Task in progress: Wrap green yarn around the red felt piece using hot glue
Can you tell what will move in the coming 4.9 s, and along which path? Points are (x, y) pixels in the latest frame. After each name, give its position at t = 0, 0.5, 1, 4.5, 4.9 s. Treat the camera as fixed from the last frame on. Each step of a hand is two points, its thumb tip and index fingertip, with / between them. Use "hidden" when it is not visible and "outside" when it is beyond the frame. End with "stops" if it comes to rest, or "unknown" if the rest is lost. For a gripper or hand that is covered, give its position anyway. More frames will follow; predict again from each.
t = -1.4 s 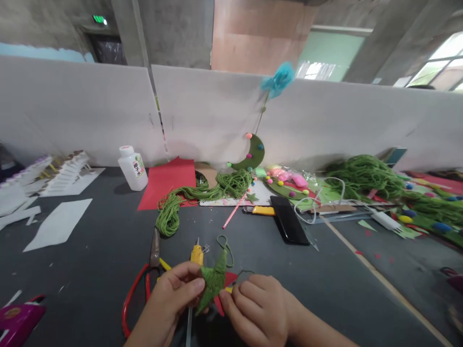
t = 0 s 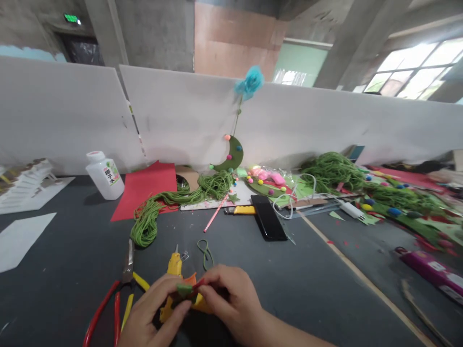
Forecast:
red felt star wrapped in green yarn: (188, 289) (207, 277) (199, 283) (167, 264) (156, 240)
yellow hot glue gun: (176, 280) (176, 280) (176, 280) hidden (187, 309)
left hand: (193, 297)/(193, 294) (215, 272)/(208, 280) (199, 272)/(194, 283) (164, 263)/(162, 271) (156, 237)/(150, 247)
right hand: (200, 282)/(198, 291) (211, 270)/(210, 274) (204, 271)/(204, 278) unknown

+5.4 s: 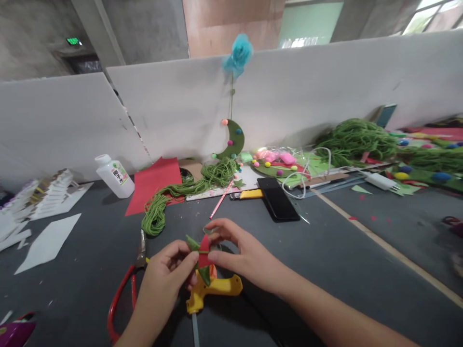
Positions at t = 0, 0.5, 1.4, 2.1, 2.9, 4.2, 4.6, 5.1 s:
red felt star wrapped in green yarn: (202, 256) (200, 263) (205, 270) (201, 278) (204, 254) (198, 265) (198, 266) (201, 285)
left hand: (200, 248)/(194, 262) (197, 256)/(193, 267) (203, 263)/(201, 265) (201, 264)/(202, 266) (191, 251)/(195, 255) (195, 255)/(200, 257) (194, 256)/(199, 260) (203, 267)/(211, 259)
right hand: (210, 253)/(208, 231) (214, 252)/(217, 259) (209, 255)/(211, 264) (206, 263)/(209, 269) (214, 256)/(210, 264) (206, 254)/(209, 261) (206, 257)/(210, 265) (197, 277)/(211, 274)

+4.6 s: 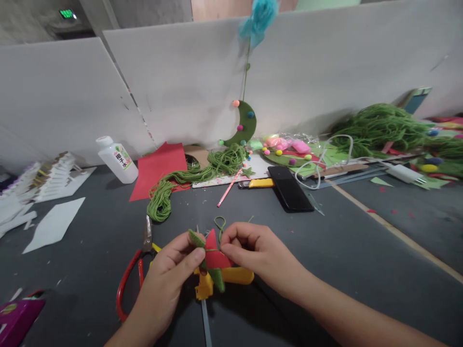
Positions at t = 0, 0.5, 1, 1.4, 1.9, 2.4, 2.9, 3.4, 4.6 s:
red felt star wrapped in green yarn: (211, 255) (217, 277) (212, 260) (215, 269) (207, 266) (205, 247) (204, 247) (208, 253) (209, 294)
left hand: (206, 245)/(211, 250) (218, 258)/(226, 249) (211, 244)/(215, 240) (213, 251)/(216, 249) (215, 245)/(226, 256) (216, 247)/(211, 256) (212, 247)/(205, 257) (214, 249)/(213, 255) unknown
right hand: (220, 247)/(225, 254) (214, 269)/(228, 265) (217, 252)/(224, 255) (214, 256)/(222, 251) (215, 253)/(226, 259) (217, 247)/(222, 241) (219, 250)/(227, 259) (217, 262)/(226, 262) (236, 278)/(226, 294)

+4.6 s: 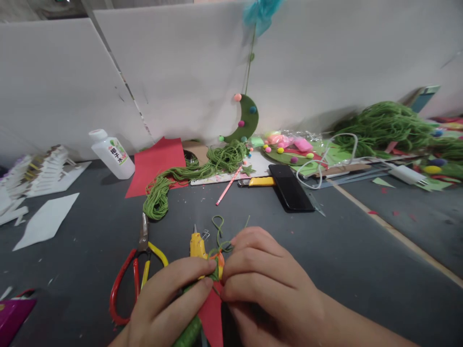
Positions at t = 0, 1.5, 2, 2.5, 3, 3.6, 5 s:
red felt star wrapped in green yarn: (206, 307) (200, 279) (199, 252) (191, 239) (182, 237) (163, 203) (170, 239)
yellow hot glue gun: (200, 251) (200, 251) (200, 251) (200, 251) (198, 272) (198, 276) (212, 264)
right hand: (235, 288)/(225, 307) (228, 259)/(225, 275) (224, 245)/(211, 243) (217, 257)/(212, 265) (202, 287)/(201, 298) (215, 290)/(209, 278) (206, 269)/(210, 277)

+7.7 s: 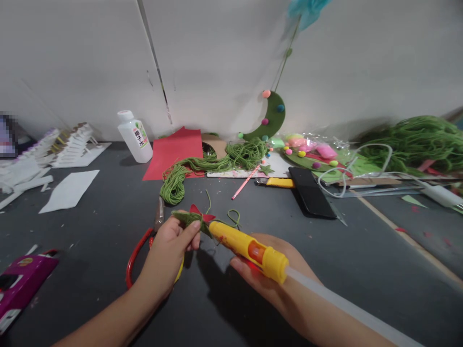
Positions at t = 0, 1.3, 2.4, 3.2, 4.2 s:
red felt star wrapped in green yarn: (194, 219) (238, 128) (225, 141) (229, 140) (247, 153)
left hand: (204, 217)/(195, 228) (258, 125)/(249, 132) (241, 137)/(228, 149) (239, 133)/(237, 144) (261, 156)/(257, 163)

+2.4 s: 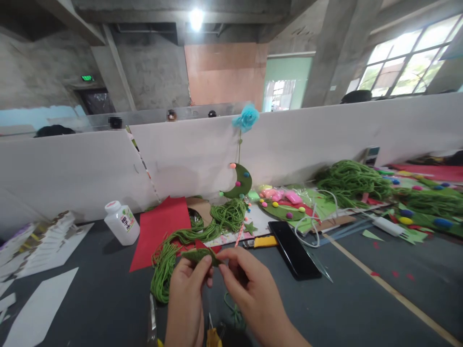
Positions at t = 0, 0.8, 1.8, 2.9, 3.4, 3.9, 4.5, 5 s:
red felt star wrapped in green yarn: (203, 255) (206, 255) (222, 267) (223, 268) (223, 269) (212, 259) (214, 260) (225, 273)
left hand: (215, 254)/(206, 261) (212, 253)/(213, 258) (233, 269)/(232, 273) (231, 269)/(234, 278) (234, 271)/(236, 277) (223, 257)/(219, 267) (221, 259)/(219, 268) (230, 272)/(227, 272)
right hand: (223, 265)/(216, 264) (223, 271)/(221, 281) (242, 264)/(239, 270) (240, 264)/(239, 271) (240, 266)/(240, 272) (234, 255)/(229, 251) (224, 265)/(226, 267) (233, 283)/(234, 286)

